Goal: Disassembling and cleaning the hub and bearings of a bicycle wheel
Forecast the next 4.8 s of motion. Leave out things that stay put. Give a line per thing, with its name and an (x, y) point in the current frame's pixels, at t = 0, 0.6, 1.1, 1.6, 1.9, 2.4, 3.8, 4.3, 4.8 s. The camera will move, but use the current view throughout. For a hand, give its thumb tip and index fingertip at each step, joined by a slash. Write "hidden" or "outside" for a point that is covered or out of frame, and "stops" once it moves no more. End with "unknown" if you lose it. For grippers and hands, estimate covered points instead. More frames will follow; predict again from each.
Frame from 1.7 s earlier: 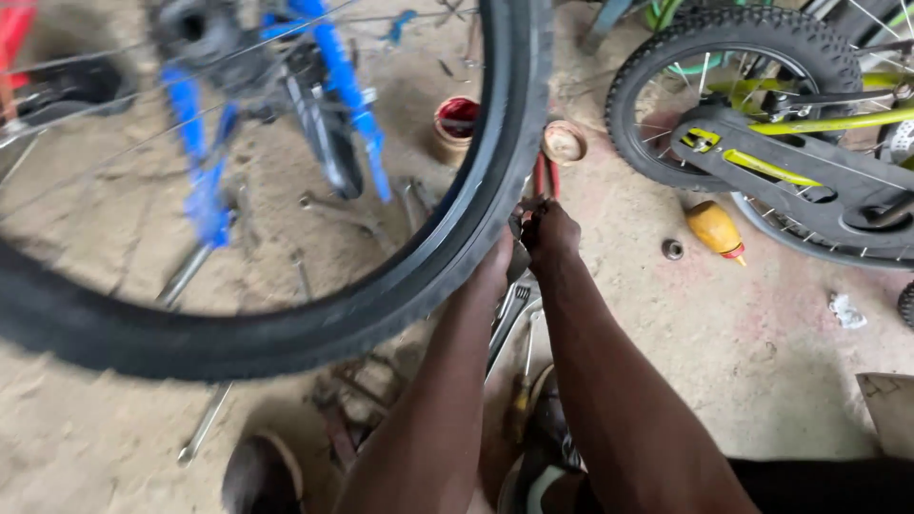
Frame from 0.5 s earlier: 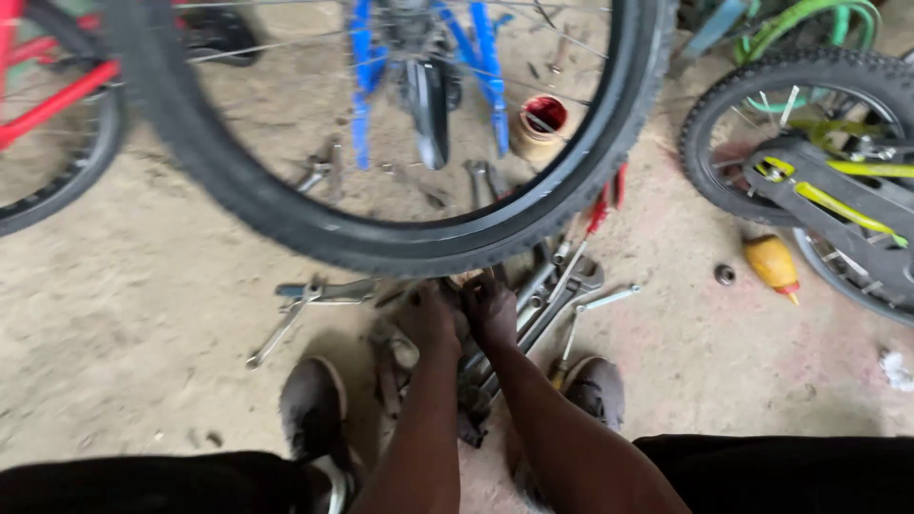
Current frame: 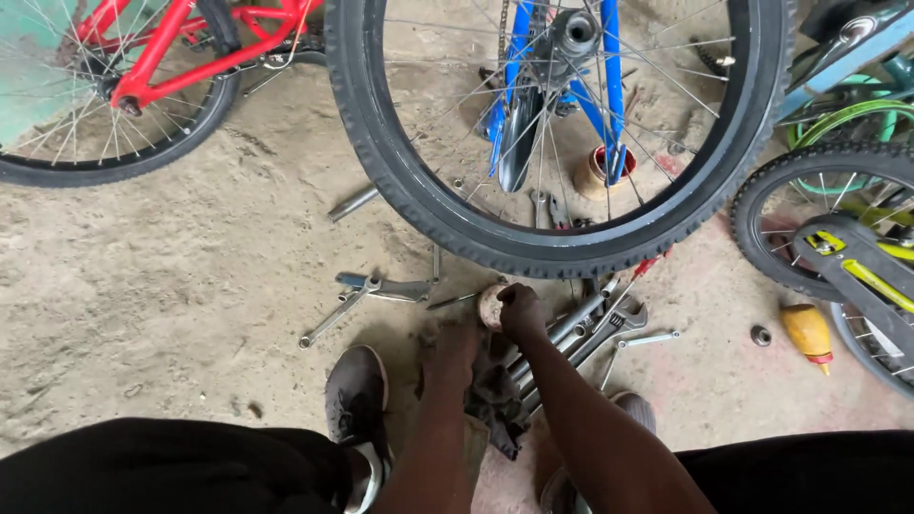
small round tan lid: (494, 306) (489, 326) hidden hidden hidden hidden hidden hidden hidden
dark greasy rag: (433, 340) (469, 355) (481, 336) (499, 328) (519, 326) (567, 319) (517, 328) (539, 319) (533, 352)
left hand: (469, 316)/(469, 330) (471, 299)/(456, 312) (452, 294)/(456, 304) (485, 301)/(493, 294) (500, 290)/(507, 280) (511, 287)/(519, 280) (522, 288)/(522, 279) (533, 307)/(544, 296) (509, 291)/(519, 275)
right hand: (505, 301)/(501, 299) (505, 329)/(511, 327) (510, 308)/(498, 316) (486, 330)/(504, 322) (537, 311)/(540, 324) (606, 296)/(591, 300) (521, 295)/(524, 290) (550, 292)/(549, 296) (547, 290)/(549, 304)

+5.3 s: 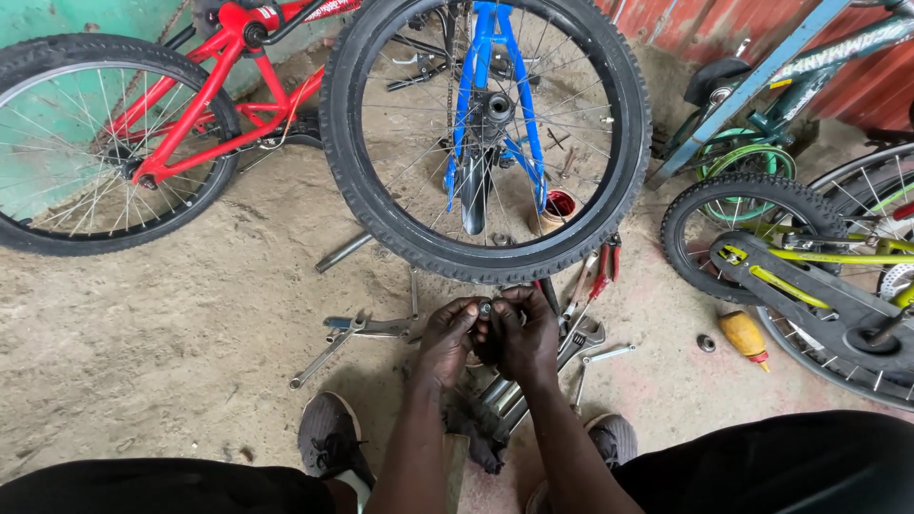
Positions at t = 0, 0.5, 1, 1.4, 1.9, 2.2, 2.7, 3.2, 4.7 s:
dark greasy rag: (493, 343) (483, 351) (478, 358) (481, 357) (484, 353) stops
left hand: (475, 308)/(484, 301) (479, 311)/(483, 307) (480, 312)/(482, 311) (479, 311)/(481, 305) (481, 309)/(482, 304) (482, 306)/(483, 299) (470, 301)/(473, 296) (478, 306)/(480, 301) (477, 317)/(472, 321)
right hand: (487, 309)/(492, 300) (491, 315)/(490, 309) (483, 325)/(483, 314) (479, 321)/(481, 316) (478, 313)/(485, 321) (484, 320)/(484, 322) (488, 310)/(484, 310) (492, 311)/(493, 307) (476, 331)/(482, 319)

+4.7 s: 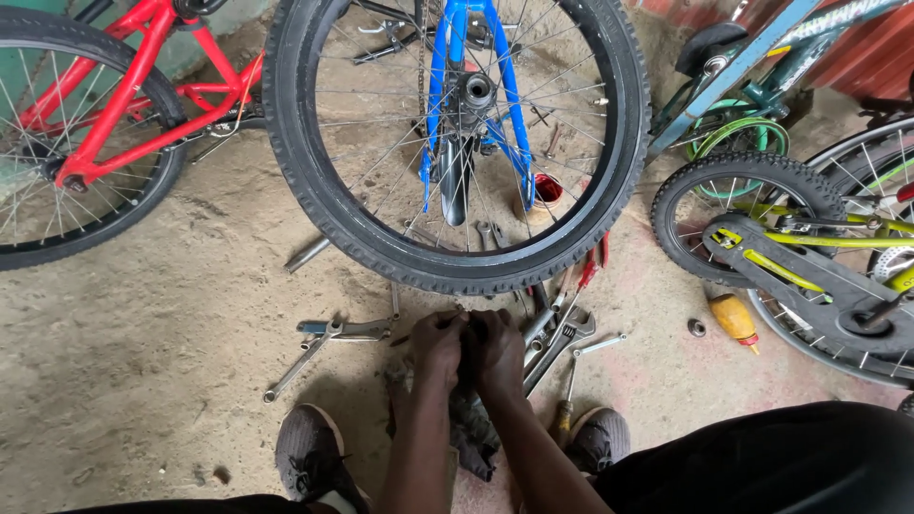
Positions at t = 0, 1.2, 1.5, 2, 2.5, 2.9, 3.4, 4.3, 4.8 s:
left hand: (463, 313)/(458, 316) (471, 310)/(467, 308) (470, 311)/(469, 310) (468, 307)/(467, 306) (477, 310)/(475, 305) (475, 310)/(473, 302) (473, 308)/(471, 306) (473, 308)/(467, 306) (459, 314)/(454, 306)
right hand: (463, 331)/(469, 318) (474, 324)/(476, 308) (467, 326)/(474, 311) (482, 317)/(489, 312) (483, 312)/(484, 308) (486, 316)/(487, 313) (473, 325)/(475, 310) (482, 320)/(484, 309) (464, 330)/(463, 310)

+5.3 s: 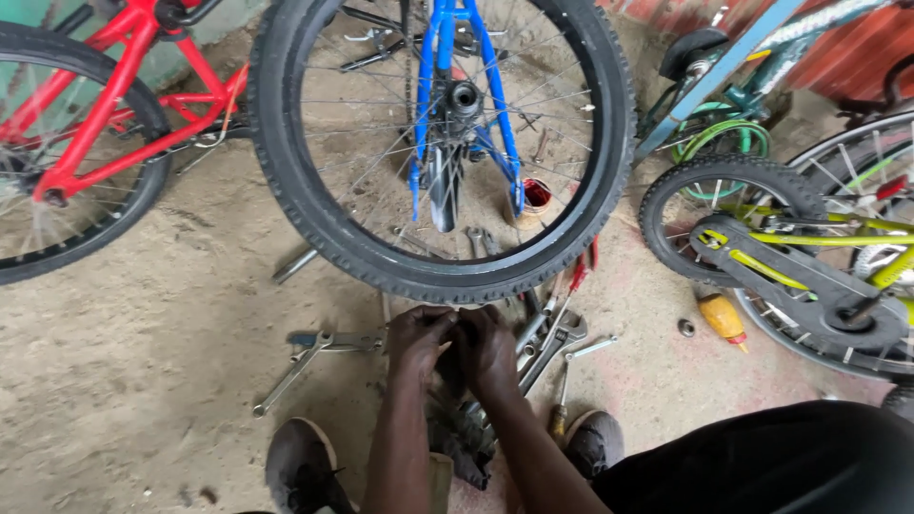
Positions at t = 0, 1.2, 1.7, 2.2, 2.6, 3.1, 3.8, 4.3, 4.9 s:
dark greasy rag: (453, 366) (453, 362) (464, 339) (471, 334) (474, 341) (478, 344) (482, 344) (479, 362) (477, 348)
left hand: (453, 314)/(448, 311) (449, 320)/(446, 319) (457, 311)/(455, 311) (458, 303)/(459, 306) (461, 305)/(461, 302) (471, 309)/(467, 304) (483, 314)/(479, 310) (479, 312)/(476, 307) (476, 312)/(475, 309)
right hand: (452, 330)/(455, 316) (448, 337)/(446, 325) (454, 322)/(460, 322) (468, 319)/(468, 315) (483, 321)/(481, 313) (489, 318)/(489, 313) (487, 313)/(484, 318) (489, 304)/(488, 311) (482, 311)/(482, 315)

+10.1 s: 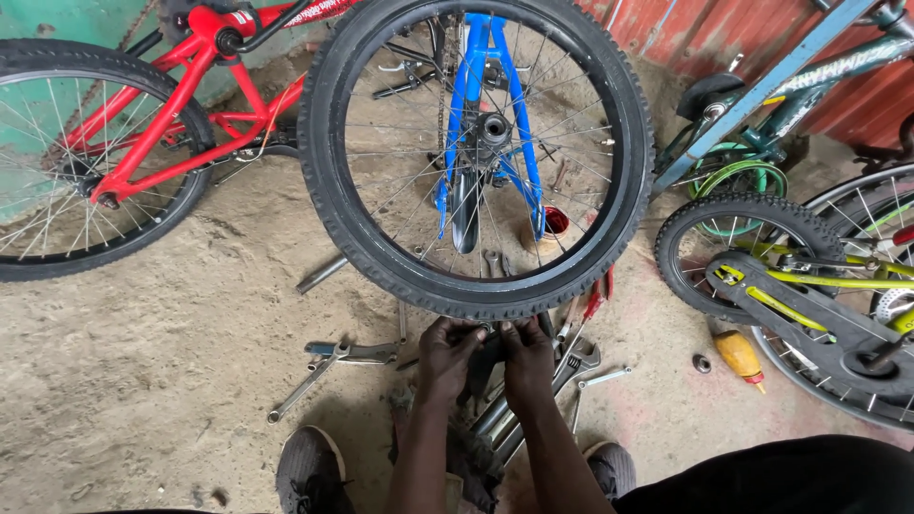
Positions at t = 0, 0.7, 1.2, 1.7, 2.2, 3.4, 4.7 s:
dark greasy rag: (484, 363) (490, 358) (488, 359) (485, 353) (491, 338) (450, 339) (434, 346)
left hand: (483, 331)/(475, 326) (480, 334)/(474, 326) (478, 335)/(473, 326) (462, 336)/(467, 335) (463, 327)/(466, 330) (443, 323)/(439, 325) (395, 331)/(410, 355)
right hand: (505, 324)/(504, 331) (511, 323)/(513, 326) (518, 321)/(520, 323) (503, 325)/(500, 326) (519, 314)/(510, 320) (454, 353)/(462, 335) (446, 378)/(444, 370)

